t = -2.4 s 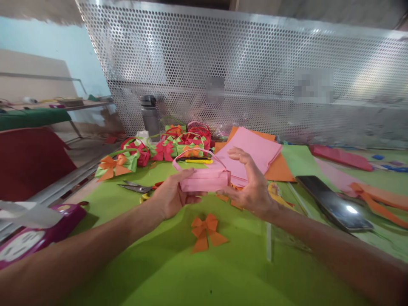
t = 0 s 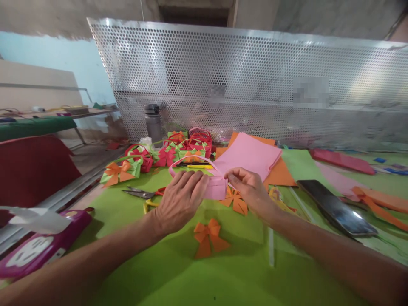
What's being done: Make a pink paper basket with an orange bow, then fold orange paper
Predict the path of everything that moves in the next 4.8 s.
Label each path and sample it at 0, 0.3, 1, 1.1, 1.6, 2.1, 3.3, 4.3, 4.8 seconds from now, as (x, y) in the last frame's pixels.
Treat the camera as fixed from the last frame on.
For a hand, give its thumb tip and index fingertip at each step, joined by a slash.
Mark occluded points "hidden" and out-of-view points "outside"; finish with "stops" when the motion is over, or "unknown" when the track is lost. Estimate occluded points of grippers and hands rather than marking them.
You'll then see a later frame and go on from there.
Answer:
left hand: (202, 191)/(210, 179) (201, 191)/(209, 174) (201, 189)/(209, 174) (201, 189)/(209, 175) (202, 191)/(210, 178) (201, 191)/(210, 179) (197, 190)/(205, 173) (206, 196)/(219, 183) (203, 195)/(214, 175)
right hand: (227, 173)/(226, 178) (225, 176)/(225, 184) (220, 192)/(220, 185) (219, 193)/(221, 186) (219, 189)/(221, 191) (218, 191)/(220, 192) (223, 183)/(224, 181) (219, 188)/(211, 188) (209, 211)/(211, 178)

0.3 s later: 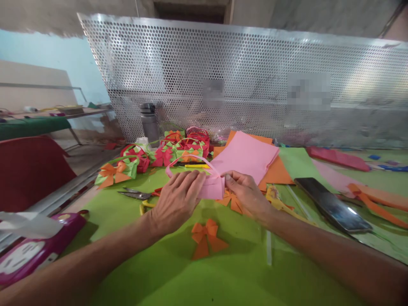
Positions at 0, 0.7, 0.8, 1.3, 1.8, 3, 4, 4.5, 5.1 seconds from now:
pink paper basket: (207, 186) (205, 189) (205, 189) (208, 191) (207, 192) (203, 185) (205, 190) (209, 192) (213, 174)
left hand: (199, 191)/(206, 174) (198, 189)/(206, 174) (198, 189)/(206, 175) (199, 191)/(207, 178) (199, 191)/(208, 179) (194, 190)/(202, 173) (203, 197)/(216, 183) (201, 196)/(211, 175) (187, 170)/(186, 150)
right hand: (222, 176)/(222, 184) (217, 192)/(218, 185) (217, 193)/(218, 186) (216, 189)/(218, 191) (215, 191)/(217, 192) (220, 183)/(221, 180) (216, 188)/(208, 188) (207, 211)/(208, 178) (215, 191)/(221, 168)

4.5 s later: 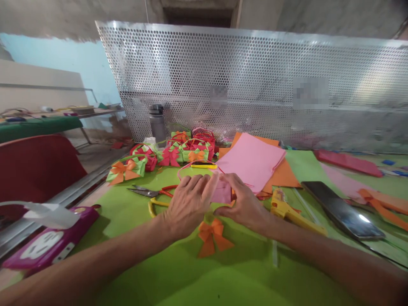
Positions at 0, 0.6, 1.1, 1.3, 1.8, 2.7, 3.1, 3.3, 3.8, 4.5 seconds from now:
pink paper basket: (215, 191) (219, 174) (216, 178) (215, 178) (214, 180) (217, 178) (216, 181) (215, 188) (217, 178) (215, 189)
left hand: (207, 195)/(218, 175) (196, 169)/(195, 150) (203, 172)/(212, 171) (203, 176)/(211, 169) (200, 169)/(210, 172) (195, 170)/(199, 172) (211, 203)/(209, 172) (209, 202)/(211, 178) (208, 192)/(203, 162) (204, 196)/(211, 180)
right hand: (213, 210)/(215, 178) (222, 191)/(228, 168) (226, 193)/(225, 171) (226, 194)/(224, 172) (224, 196)/(223, 172) (221, 191)/(226, 171) (220, 194)/(223, 174) (218, 199)/(219, 178) (221, 193)/(223, 173) (219, 202)/(218, 180)

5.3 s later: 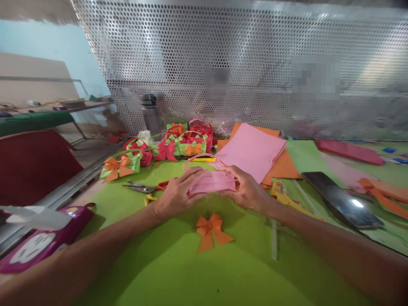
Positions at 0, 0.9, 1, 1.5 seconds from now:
right hand: (217, 193)/(217, 170) (231, 182)/(227, 153) (236, 173)/(233, 149) (291, 210)/(288, 199)

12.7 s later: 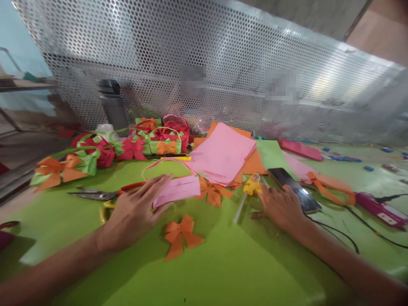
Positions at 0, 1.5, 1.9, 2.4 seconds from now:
pink paper basket: (178, 190) (168, 187) (164, 187) (168, 184)
orange paper bow: (181, 235) (174, 218) (170, 196) (175, 198)
yellow hot glue gun: (254, 187) (246, 194) stops
left hand: (170, 199)/(170, 176) (160, 196)/(162, 172) (159, 198)/(160, 169) (165, 201)/(162, 175)
right hand: (262, 194)/(261, 188) (182, 207)/(185, 203) (178, 195)/(183, 185) (182, 193)/(185, 187)

